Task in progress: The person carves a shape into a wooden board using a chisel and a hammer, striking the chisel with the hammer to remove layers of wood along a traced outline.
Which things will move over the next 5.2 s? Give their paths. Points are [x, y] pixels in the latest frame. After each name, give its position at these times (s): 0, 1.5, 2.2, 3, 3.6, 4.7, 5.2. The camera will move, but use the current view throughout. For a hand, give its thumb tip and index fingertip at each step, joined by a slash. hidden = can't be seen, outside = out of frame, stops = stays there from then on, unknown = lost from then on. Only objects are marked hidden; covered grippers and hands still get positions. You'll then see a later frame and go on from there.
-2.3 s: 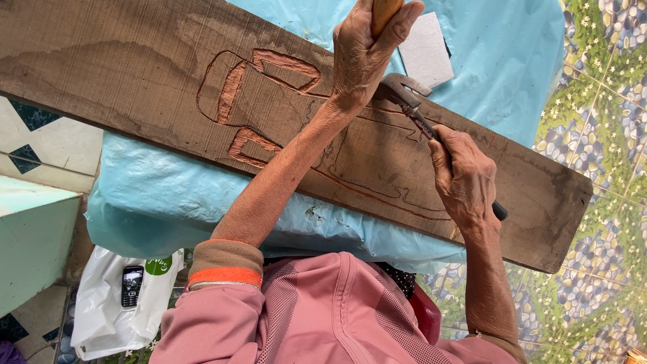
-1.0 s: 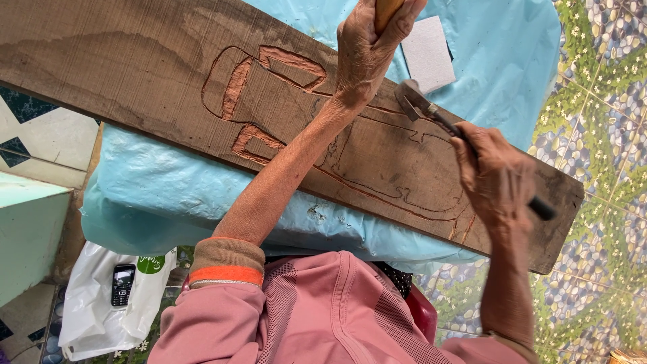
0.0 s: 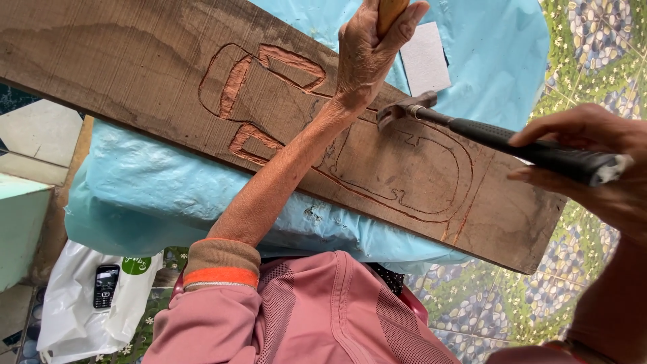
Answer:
claw hammer with black grip: [475, 129] [375, 63] [385, 75] [457, 73] [437, 184] [451, 181] [451, 181]
chisel with wooden handle: [385, 25] hidden [291, 34] [294, 37] [296, 39] [286, 24] [287, 27]
right hand: [514, 184]/[517, 138] [331, 69]/[349, 78] [346, 67]/[348, 85] [461, 34]/[439, 47] [434, 206]/[442, 183] unknown

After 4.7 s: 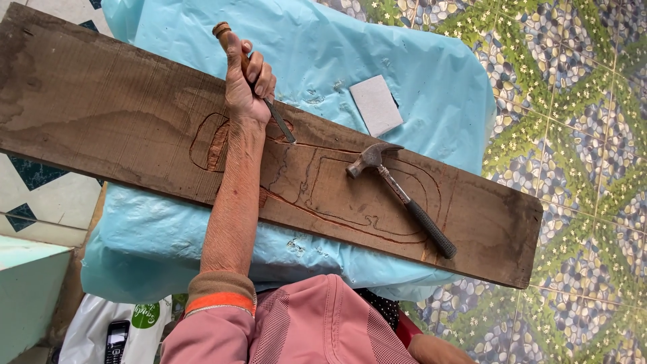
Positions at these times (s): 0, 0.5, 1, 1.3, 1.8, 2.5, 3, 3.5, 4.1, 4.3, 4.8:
claw hammer with black grip: [401, 196] [401, 196] [401, 196] [401, 196] [407, 197] [395, 208] [379, 200] [373, 200] [373, 196] [399, 194] [428, 167]
chisel with wooden handle: [257, 87] [258, 89] [258, 87] [258, 86] [263, 88] [267, 87] [274, 93] [274, 93] [272, 93] [274, 92] [280, 94]
left hand: [229, 39]/[248, 51] [232, 41]/[250, 53] [232, 39]/[250, 52] [231, 38]/[250, 51] [236, 46]/[253, 53] [245, 42]/[257, 73] [252, 50]/[264, 76] [253, 50]/[265, 76] [252, 48]/[265, 75] [251, 49]/[265, 74] [259, 51]/[268, 76]

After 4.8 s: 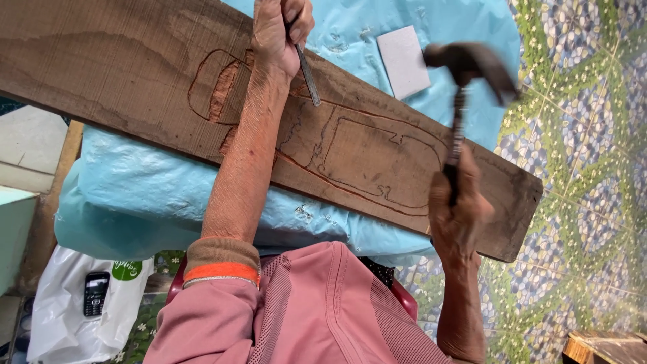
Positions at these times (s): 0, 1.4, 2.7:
claw hammer with black grip: [455, 147] [395, 151] [442, 137]
chisel with wooden handle: [295, 40] [296, 39] [319, 76]
left hand: outside/[281, 15] outside/[283, 13] [345, 85]/[354, 78]
right hand: [441, 172]/[458, 145] [400, 170]/[404, 142] [453, 187]/[470, 170]

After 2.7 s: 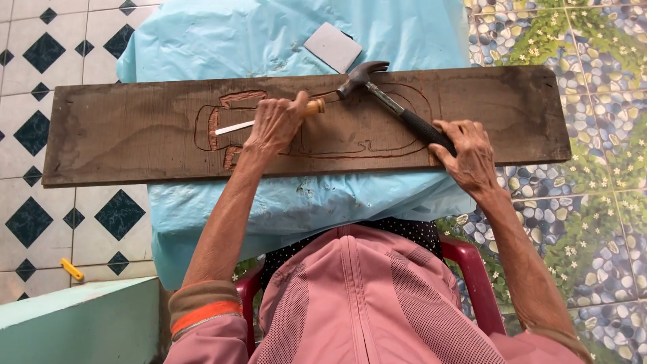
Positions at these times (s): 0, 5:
claw hammer with black grip: [398, 110] [407, 79]
chisel with wooden handle: [273, 117] [226, 103]
left hand: [296, 114]/[297, 106] [249, 83]/[238, 75]
right hand: [434, 145]/[439, 123] [412, 99]/[419, 73]

